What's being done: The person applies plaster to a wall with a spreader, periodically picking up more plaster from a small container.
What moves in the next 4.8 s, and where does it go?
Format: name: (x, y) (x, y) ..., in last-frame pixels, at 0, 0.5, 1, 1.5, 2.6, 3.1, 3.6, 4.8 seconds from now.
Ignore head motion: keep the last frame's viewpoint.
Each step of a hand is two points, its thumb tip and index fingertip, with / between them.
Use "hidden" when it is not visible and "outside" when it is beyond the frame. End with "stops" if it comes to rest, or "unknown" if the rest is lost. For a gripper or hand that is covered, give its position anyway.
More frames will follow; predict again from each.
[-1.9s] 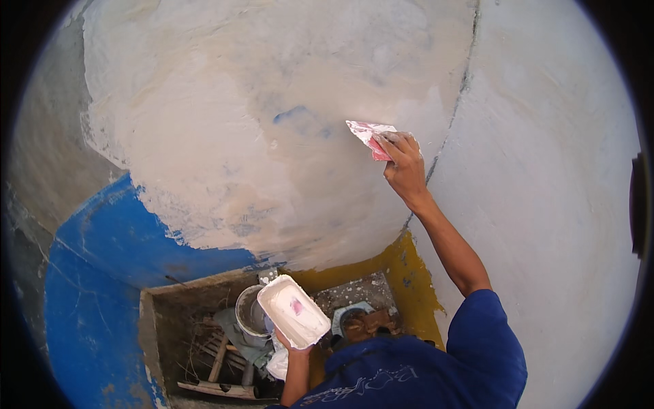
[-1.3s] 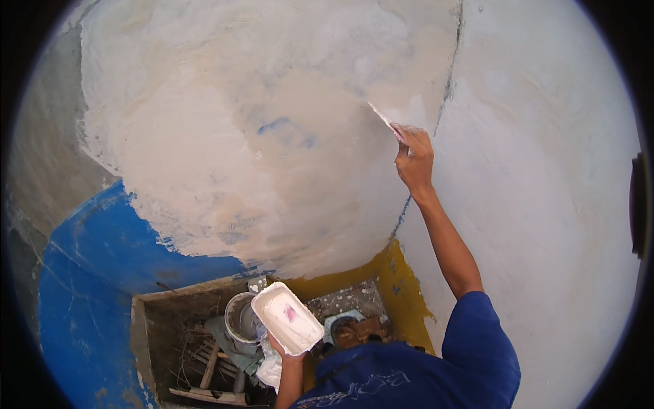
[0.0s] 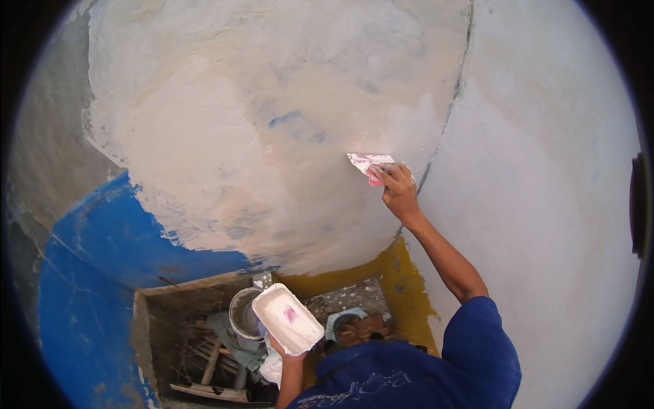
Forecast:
red plaster spreader: (372, 167) (364, 164) (358, 175) (356, 183) (350, 237) (320, 289) (319, 299) (416, 96)
white rectangular plaster container: (288, 317) (286, 318) (285, 318) (284, 322) (287, 322) (315, 299) (320, 300) (308, 309)
right hand: (389, 177)/(375, 161) (382, 177)/(372, 160) (378, 187)/(367, 169) (373, 196)/(361, 179) (360, 242)/(353, 231) (329, 292)/(329, 286) (329, 303)/(329, 297) (412, 113)/(415, 103)

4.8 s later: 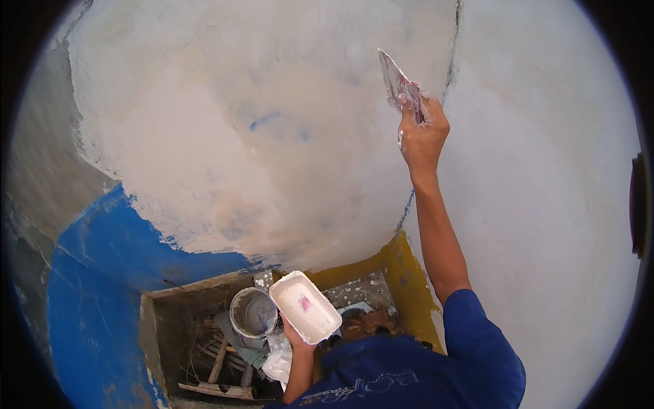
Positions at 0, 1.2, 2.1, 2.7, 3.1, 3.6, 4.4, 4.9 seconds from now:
red plaster spreader: (400, 86) (359, 111) (379, 59) (372, 74) (423, 51) (433, 56) (415, 51) (368, 74)
left hand: (282, 310)/(295, 293) (279, 318)/(290, 301) (279, 319)/(290, 300) (279, 316)/(290, 299) (278, 315)/(288, 299) (276, 315)/(288, 297) (278, 318)/(288, 301) (275, 319)/(285, 303)
right hand: (396, 105)/(399, 94) (366, 138)/(354, 115) (380, 90)/(371, 63) (388, 98)/(377, 74) (414, 82)/(415, 55) (429, 81)/(431, 56) (413, 80)/(414, 57) (374, 99)/(371, 70)

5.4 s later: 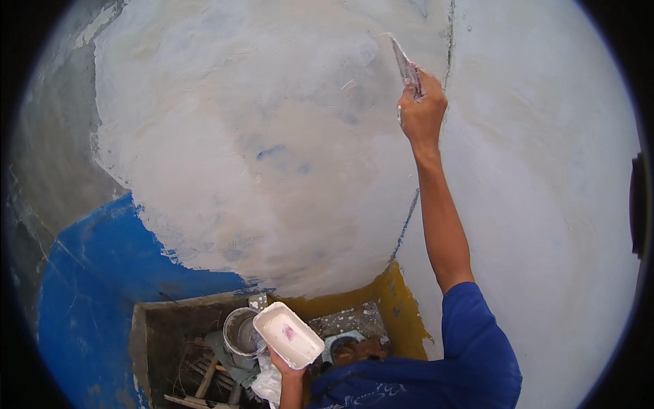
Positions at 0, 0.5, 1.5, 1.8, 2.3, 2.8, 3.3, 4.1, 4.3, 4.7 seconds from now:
red plaster spreader: (406, 66) (351, 74) (348, 61) (325, 110) (350, 88) (327, 146) (351, 143) (413, 116) (350, 146) (395, 85)
right hand: (406, 88)/(404, 69) (358, 89)/(353, 66) (352, 94)/(346, 63) (340, 129)/(330, 102) (360, 112)/(354, 84) (339, 168)/(328, 140) (363, 167)/(350, 142) (407, 140)/(406, 118) (359, 173)/(348, 147) (396, 107)/(396, 86)

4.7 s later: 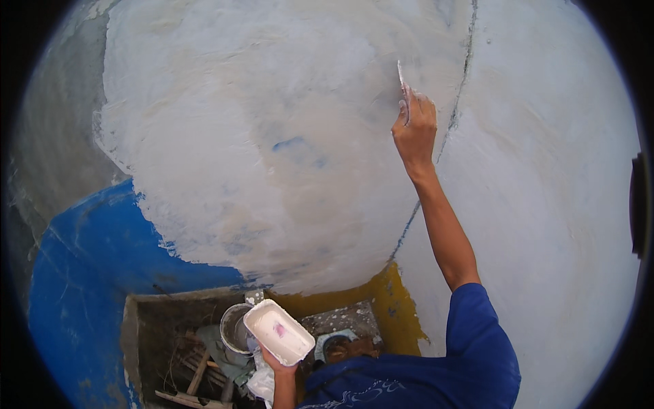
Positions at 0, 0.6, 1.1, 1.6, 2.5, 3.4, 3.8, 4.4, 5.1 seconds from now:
red plaster spreader: (404, 88) (379, 52) (331, 119) (354, 60) (358, 66) (353, 98) (338, 132) (361, 117) (356, 122)
right hand: (403, 109)/(404, 88) (389, 78)/(383, 58) (335, 144)/(321, 117) (373, 82)/(359, 63) (358, 98)/(346, 73) (362, 125)/(346, 101) (353, 152)/(339, 129) (376, 140)/(361, 118) (356, 154)/(348, 123)

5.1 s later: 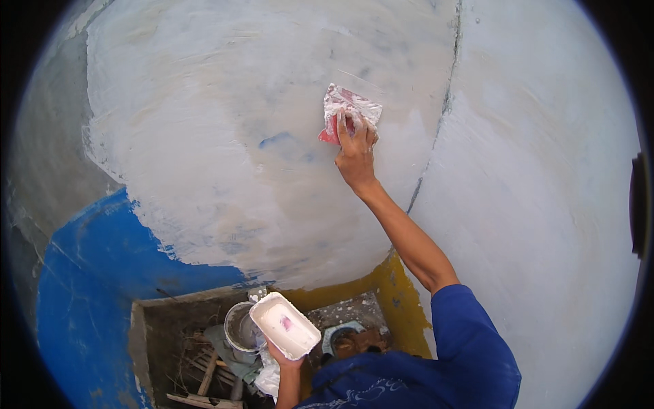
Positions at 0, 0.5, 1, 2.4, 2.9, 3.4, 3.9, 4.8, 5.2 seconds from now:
red plaster spreader: (348, 111) (368, 52) (378, 89) (339, 134) (358, 135) (348, 150) (387, 109) (442, 76) (428, 115)
right hand: (351, 145)/(340, 113) (383, 80)/(368, 56) (386, 118)/(377, 93) (361, 149)/(343, 125) (365, 157)/(357, 132) (362, 167)/(346, 144) (398, 134)/(388, 110) (446, 109)/(443, 80) (417, 147)/(418, 119)

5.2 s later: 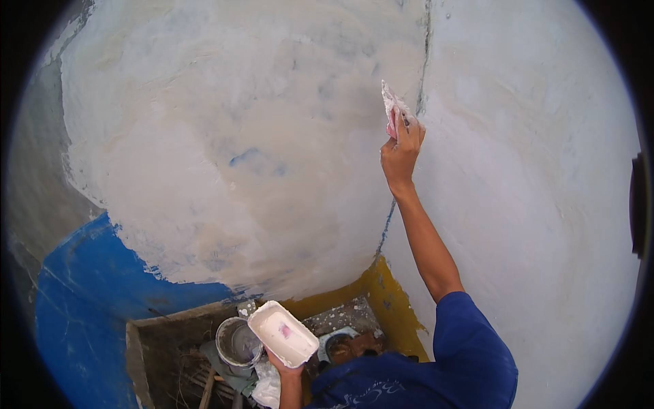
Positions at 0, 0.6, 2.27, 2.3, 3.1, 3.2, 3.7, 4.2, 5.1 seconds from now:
red plaster spreader: (395, 108) (397, 77) (393, 98) (404, 83) (368, 66) (390, 38) (385, 12) outside (367, 44)
right hand: (388, 140)/(386, 112) (405, 107)/(400, 81) (396, 113)/(398, 100) (405, 99)/(406, 85) (388, 80)/(380, 59) (398, 62)/(391, 40) (394, 43)/(386, 22) (371, 21)/(357, 1) (388, 64)/(371, 46)

